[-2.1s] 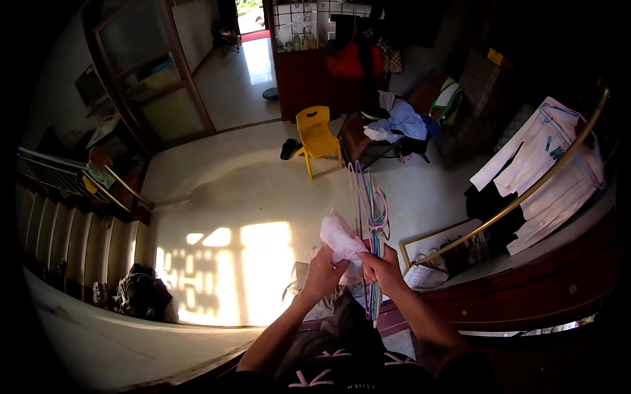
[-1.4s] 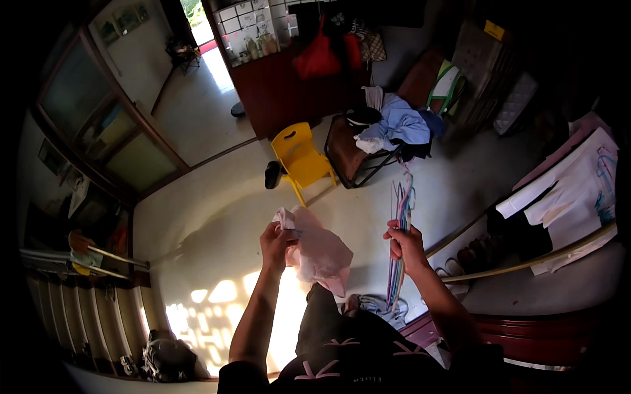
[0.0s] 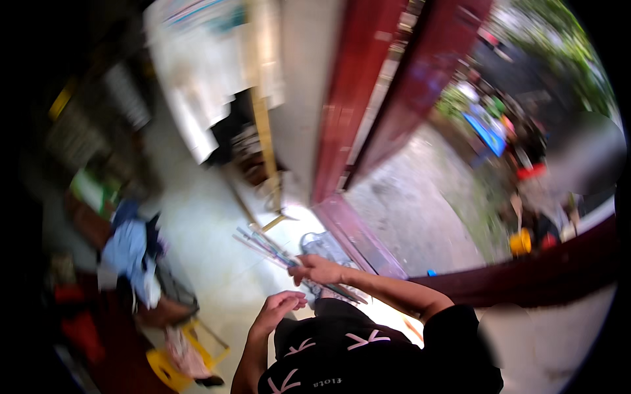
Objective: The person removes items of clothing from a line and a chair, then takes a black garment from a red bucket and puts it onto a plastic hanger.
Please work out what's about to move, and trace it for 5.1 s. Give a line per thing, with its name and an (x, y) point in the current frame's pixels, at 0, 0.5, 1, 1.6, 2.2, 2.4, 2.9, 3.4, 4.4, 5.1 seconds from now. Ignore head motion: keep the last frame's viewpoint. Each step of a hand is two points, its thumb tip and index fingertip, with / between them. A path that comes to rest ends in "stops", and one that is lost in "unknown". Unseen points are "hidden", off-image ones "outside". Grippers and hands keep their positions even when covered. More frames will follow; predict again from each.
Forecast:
bunch of plastic hangers: (288, 260) (427, 214) (462, 164) (504, 176) (503, 159) (512, 160) (525, 159) (518, 146) (523, 131) (511, 110)
left hand: (298, 300)/(305, 297) (412, 254)/(414, 247) (451, 195)/(451, 194) (495, 187)/(495, 189) (506, 164)/(503, 166) (516, 167)/(514, 168) (526, 164)/(524, 164) (520, 150)/(518, 149) (525, 135)/(524, 136) (512, 113)/(512, 114)
right hand: (295, 270)/(295, 276) (423, 220)/(414, 220) (459, 167)/(451, 167) (501, 174)/(498, 173) (510, 175)/(506, 174) (518, 175)/(515, 175) (526, 170)/(524, 172) (526, 159)/(524, 160) (526, 137)/(525, 136) (515, 113)/(513, 113)

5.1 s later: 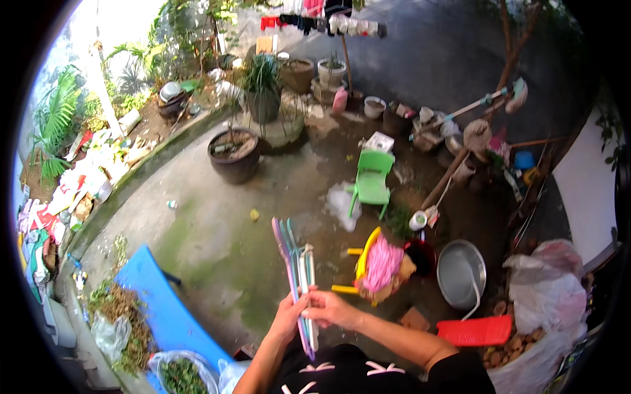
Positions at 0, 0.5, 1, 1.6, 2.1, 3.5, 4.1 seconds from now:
bunch of plastic hangers: (299, 281) (271, 190) (261, 139) (270, 129) (336, 144) (386, 244) (402, 282)
left hand: (306, 296)/(312, 290) (277, 206)/(283, 204) (267, 148)/(272, 148) (276, 125)/(283, 131) (329, 144)/(331, 154) (359, 235)/(362, 237) (369, 262)/(374, 266)
right hand: (305, 314)/(300, 310) (266, 221)/(266, 218) (259, 164)/(256, 159) (263, 153)/(266, 154) (302, 154)/(306, 160) (373, 237)/(375, 234) (384, 264)/(385, 259)

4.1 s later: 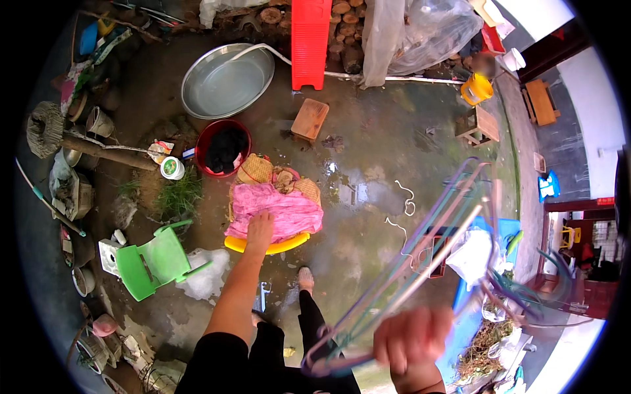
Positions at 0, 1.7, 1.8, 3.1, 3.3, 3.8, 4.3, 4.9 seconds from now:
bunch of plastic hangers: (434, 266) hidden hidden outside (201, 309) hidden hidden hidden
large pink sheet: (276, 211) hidden (588, 222) hidden hidden hidden (55, 317) hidden
left hand: (269, 223)/(270, 212) (281, 270)/(277, 222) (260, 266)/(262, 221) unknown

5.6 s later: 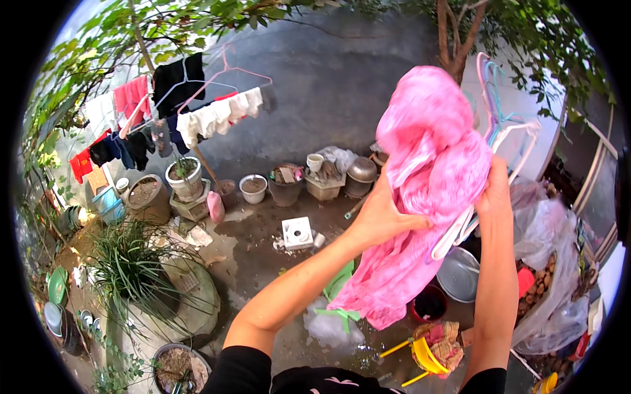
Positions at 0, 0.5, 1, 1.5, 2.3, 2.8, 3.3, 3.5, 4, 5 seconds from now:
bunch of plastic hangers: (498, 158) (416, 147) (419, 167) (411, 200) (406, 236) (416, 292) (471, 330) (481, 344) (495, 364) (470, 385)
large pink sheet: (419, 187) (366, 191) (313, 119) (279, 84) (278, 129) (280, 156) (247, 155) stops
orange and red patterned cloth: (442, 343) (442, 343) (442, 343) (442, 343) (442, 343) (442, 343) (442, 343) (442, 343) (442, 343) (500, 318)
left hand: (429, 224)/(404, 154) (385, 206)/(371, 165) (298, 69)/(288, 59) (291, 25)/(274, 15) (297, 110)/(295, 100) (311, 269)/(315, 262) (282, 300)/(274, 284) (293, 336)/(288, 331) (406, 372)/(404, 371) (439, 356)/(443, 354)
right hand: (475, 145)/(464, 135) (408, 119)/(405, 121) (420, 149)/(409, 153) (409, 198)/(406, 199) (406, 222)/(403, 223) (419, 277)/(416, 277) (478, 314)/(475, 315) (491, 329)/(486, 330) (498, 360)/(496, 360) (465, 384)/(466, 383)

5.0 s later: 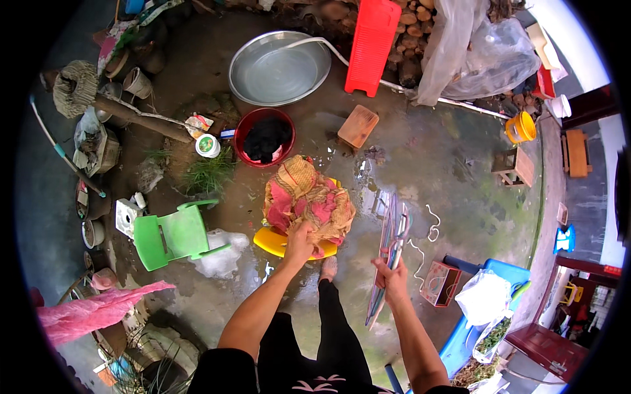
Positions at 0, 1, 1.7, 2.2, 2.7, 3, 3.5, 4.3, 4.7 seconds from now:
bunch of plastic hangers: (389, 254) hidden hidden hidden hidden hidden (43, 224) (168, 325) (253, 327)
orange and red patterned cloth: (308, 202) (430, 210) hidden (56, 315) hidden hidden hidden (49, 268) (49, 268)
left hand: (308, 235)/(310, 227) (232, 297)/(182, 242) unknown
right hand: (377, 263)/(384, 250) (577, 196)/(569, 146) unknown

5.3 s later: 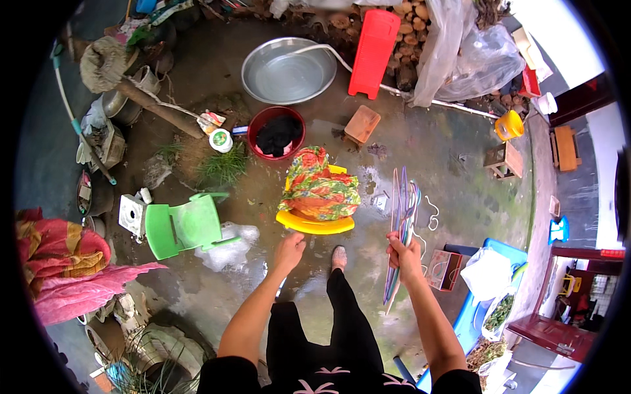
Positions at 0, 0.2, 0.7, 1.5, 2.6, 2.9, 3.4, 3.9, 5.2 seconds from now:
bunch of plastic hangers: (401, 234) (409, 231) (407, 234) (370, 217) (527, 190) (530, 172) (513, 247) (606, 274) hidden
green and red floral cloth: (318, 187) (318, 187) (318, 187) (327, 210) (393, 224) (442, 194) (515, 127) (549, 71) (33, 213)
left hand: (303, 243)/(301, 238) (319, 224)/(319, 213) (319, 224)/(320, 216) (374, 279)/(371, 269) (313, 182)/(311, 181) (478, 198)/(488, 176) (311, 250)/(268, 188) unknown
right hand: (393, 237)/(390, 236) (403, 236)/(400, 236) (401, 242)/(398, 243) (357, 232)/(351, 226) (475, 246)/(482, 212) (423, 216)/(440, 185) unknown

